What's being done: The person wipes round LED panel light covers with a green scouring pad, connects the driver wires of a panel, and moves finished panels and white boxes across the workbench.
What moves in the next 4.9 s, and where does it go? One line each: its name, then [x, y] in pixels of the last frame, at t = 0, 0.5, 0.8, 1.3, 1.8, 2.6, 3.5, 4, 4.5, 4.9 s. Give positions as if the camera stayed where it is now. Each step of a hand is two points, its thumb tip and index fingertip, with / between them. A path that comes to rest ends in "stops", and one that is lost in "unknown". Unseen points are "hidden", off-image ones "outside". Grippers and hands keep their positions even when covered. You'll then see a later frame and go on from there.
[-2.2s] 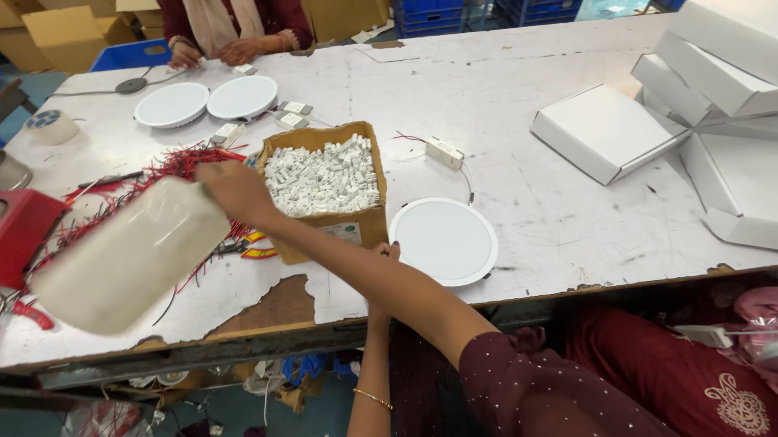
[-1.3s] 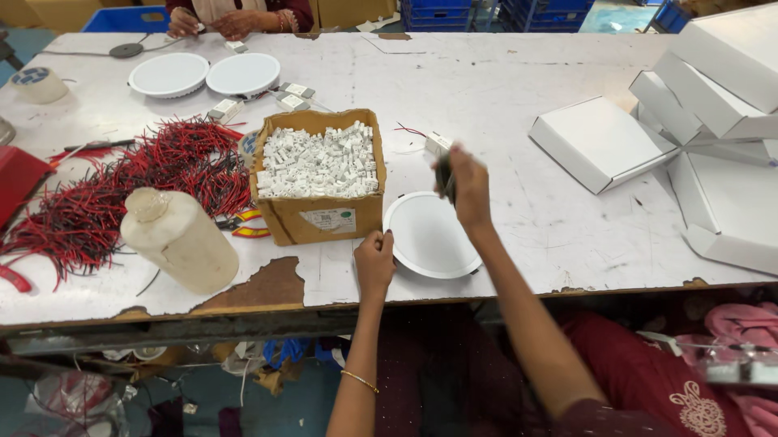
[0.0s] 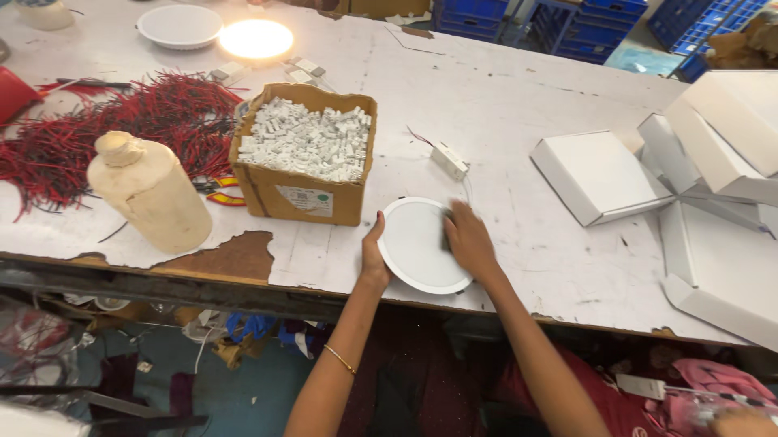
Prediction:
green scouring pad: [449, 231] [387, 212] [423, 300] [459, 266] [411, 200] [470, 243] [384, 262] [389, 208] [466, 246] [398, 236]
left hand: [379, 213]/[404, 211] [355, 215]/[388, 204] [381, 220]/[396, 209] [375, 216]/[398, 211] [377, 219]/[391, 209] [378, 217]/[396, 211] [352, 219]/[388, 213] [377, 217]/[393, 208] [389, 218]/[399, 211] [364, 218]/[394, 209]
right hand: [442, 218]/[449, 196] [380, 211]/[385, 186] [423, 276]/[425, 243] [456, 252]/[476, 225] [404, 194]/[410, 173] [469, 229]/[493, 206] [378, 265]/[378, 231] [387, 212]/[391, 186] [460, 238]/[482, 214] [380, 245]/[381, 213]

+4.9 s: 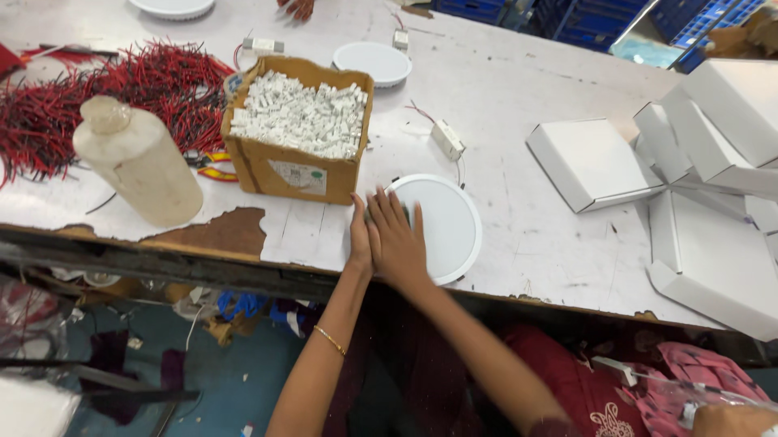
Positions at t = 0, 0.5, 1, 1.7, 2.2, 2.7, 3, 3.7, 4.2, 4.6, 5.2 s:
green scouring pad: [391, 216] [462, 255] [425, 191] [374, 207] [380, 202] [374, 245] [454, 214] [430, 209] [314, 130] stops
round white LED panel: [428, 229] [432, 240] [427, 240] [423, 246] [425, 246] [428, 248] [424, 249] [421, 238] stops
small LED driver with wires: [447, 140] [447, 140] [447, 140] [447, 140] [447, 140] [447, 140] [447, 140] [447, 140] [447, 140] [447, 147] [449, 166]
left hand: [358, 198]/[388, 190] [385, 201]/[406, 195] [378, 198]/[408, 198] [352, 197]/[387, 189] [353, 197]/[391, 192] [355, 201]/[394, 198] [391, 212]/[401, 198] [390, 196]/[401, 187] [382, 193]/[381, 180] [322, 87]/[326, 76] [347, 78]/[343, 73]
right hand: [373, 225]/[375, 193] [453, 256]/[474, 230] [420, 181]/[430, 163] [364, 214]/[375, 181] [372, 200]/[383, 170] [373, 237]/[380, 206] [449, 207]/[462, 188] [435, 185]/[433, 177] [348, 51]/[349, 34] [415, 132]/[415, 120] [393, 154]/[388, 135]

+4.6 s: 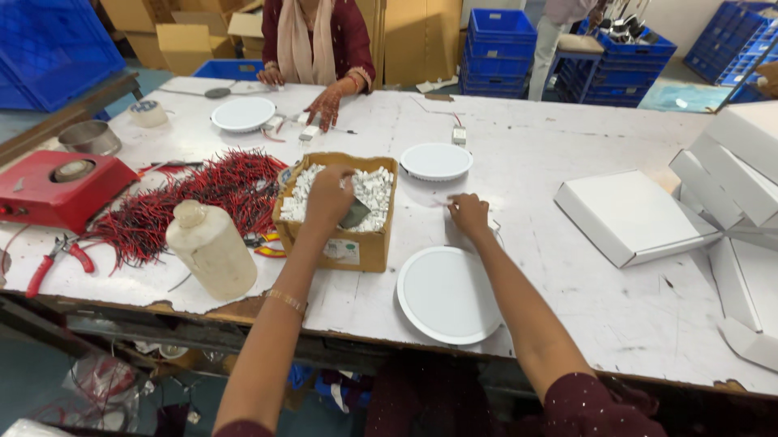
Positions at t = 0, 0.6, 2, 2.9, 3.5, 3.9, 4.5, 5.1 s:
small LED driver with wires: [472, 214] [474, 231] [503, 254] [509, 260] [511, 260] [515, 261] [516, 264] [502, 260]
small white wire connector: hidden hidden [467, 260] [465, 264] [468, 264] [469, 265] [471, 270] [456, 285]
left hand: [354, 174]/[357, 165] [376, 164]/[372, 160] [455, 266]/[453, 251] [447, 267]/[445, 255] [447, 265]/[448, 258] [447, 266]/[449, 260] [450, 269]/[454, 264] [430, 254]/[433, 244]
right hand: [442, 202]/[442, 191] [422, 223]/[416, 207] [468, 268]/[466, 264] [461, 273]/[458, 266] [467, 270]/[464, 266] [462, 272]/[461, 269] [462, 277]/[462, 274] [420, 315]/[438, 270]

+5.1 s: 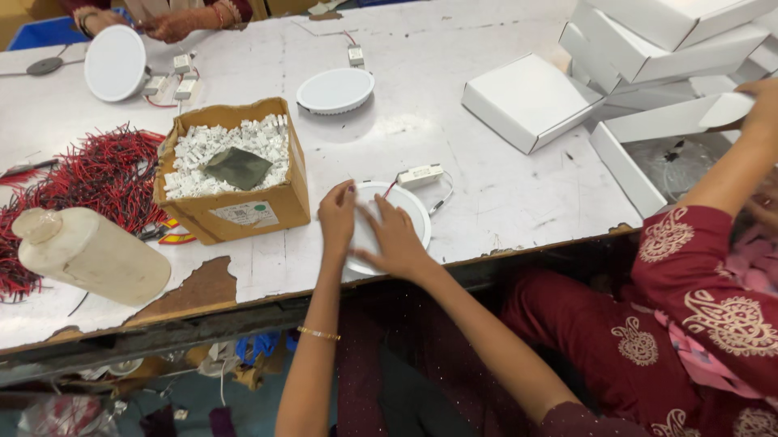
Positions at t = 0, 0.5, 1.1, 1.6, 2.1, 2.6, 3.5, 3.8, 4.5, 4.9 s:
green scouring pad: [238, 168] [238, 168] [238, 168] [238, 168] [238, 168] [238, 168] [254, 157] [260, 134] [364, 273] [350, 281]
round white LED panel: [379, 227] [387, 237] [496, 182] [519, 170] stops
round white LED panel: [334, 90] [334, 90] [334, 90] [334, 90] [338, 89] [367, 176] [372, 219] stops
small LED driver with wires: [419, 175] [419, 175] [483, 131] [461, 124] stops
small white wire connector: [365, 202] [365, 202] [480, 173] [446, 171] stops
left hand: [352, 188]/[353, 177] [299, 248]/[306, 239] [310, 247]/[319, 242] [316, 244]/[320, 238] [317, 246]/[319, 240] [311, 239]/[311, 233] [226, 140]/[219, 134] [266, 128]/[261, 114] [324, 280]/[330, 263] [328, 277]/[323, 266]
right hand: [356, 248]/[362, 202] [368, 289]/[370, 224] [492, 225]/[483, 179] [507, 164]/[501, 132] [343, 107]/[328, 85] [397, 209]/[371, 182] [419, 263]/[411, 228] [387, 243]/[379, 219] [423, 223]/[354, 238] [370, 266]/[360, 253]

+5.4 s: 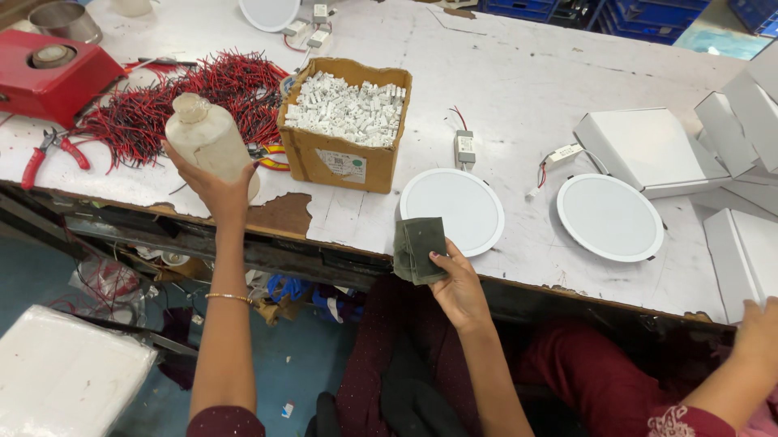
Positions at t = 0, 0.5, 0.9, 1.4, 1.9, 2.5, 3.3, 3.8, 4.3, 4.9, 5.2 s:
translucent plastic bottle: [212, 146] [303, 191] [348, 212] [349, 214] [313, 188] [244, 138] [241, 145] stops
green scouring pad: [419, 250] [418, 257] [409, 270] [409, 269] [437, 224] [446, 186] [450, 188] [479, 203] [438, 234] [474, 231] [405, 194]
round white LED panel: [451, 212] [451, 212] [451, 212] [451, 212] [451, 212] [451, 212] [464, 203] [469, 207] [470, 209] [465, 213] [466, 217]
left hand: [256, 161]/[160, 136] [310, 219]/[266, 162] [330, 232]/[374, 197] [338, 234]/[369, 191] [330, 221]/[280, 167] [280, 155]/[201, 122] [427, 158]/[449, 167] [431, 168]/[449, 173] [424, 162]/[448, 171] [428, 171]/[447, 175] [408, 172]/[426, 179]
right hand: [434, 254]/[429, 235] [465, 240]/[428, 233] [460, 242]/[415, 237] [460, 242]/[415, 237] [489, 209]/[453, 206] [451, 191]/[451, 182] [454, 195]/[451, 172] [476, 210]/[480, 184] [438, 250]/[437, 219] [462, 237]/[477, 209] [410, 217]/[410, 187]

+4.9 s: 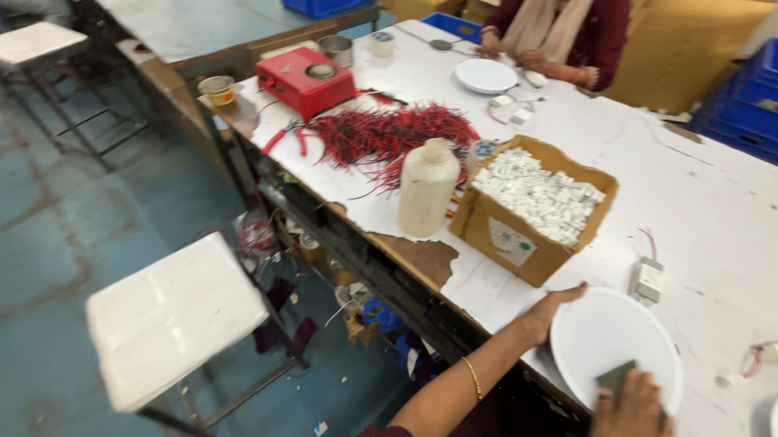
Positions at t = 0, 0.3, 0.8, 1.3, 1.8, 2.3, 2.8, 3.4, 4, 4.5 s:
green scouring pad: [620, 380] [552, 297] [582, 382] [665, 356] [573, 320] [650, 377] [538, 395] [630, 417] [600, 305] [570, 360]
round white LED panel: [615, 352] [615, 358] [610, 359] [603, 359] [605, 357] [600, 355] [606, 360] [622, 357] [612, 361] [611, 360]
left hand: [585, 284]/[604, 297] [561, 274]/[576, 289] [579, 281]/[602, 301] [578, 299]/[591, 295] [554, 277]/[575, 292] [565, 292]/[583, 301] [562, 292]/[582, 297] [567, 296]/[581, 295] [570, 292]/[589, 294] [552, 275]/[589, 299]
right hand: [600, 378]/[634, 356] [547, 324]/[562, 293] [562, 392]/[598, 367] [641, 357]/[676, 341] [543, 323]/[571, 297] [624, 386]/[659, 362] [506, 400]/[550, 371] [601, 418]/[625, 388] [597, 309]/[606, 279] [559, 359]/[579, 328]

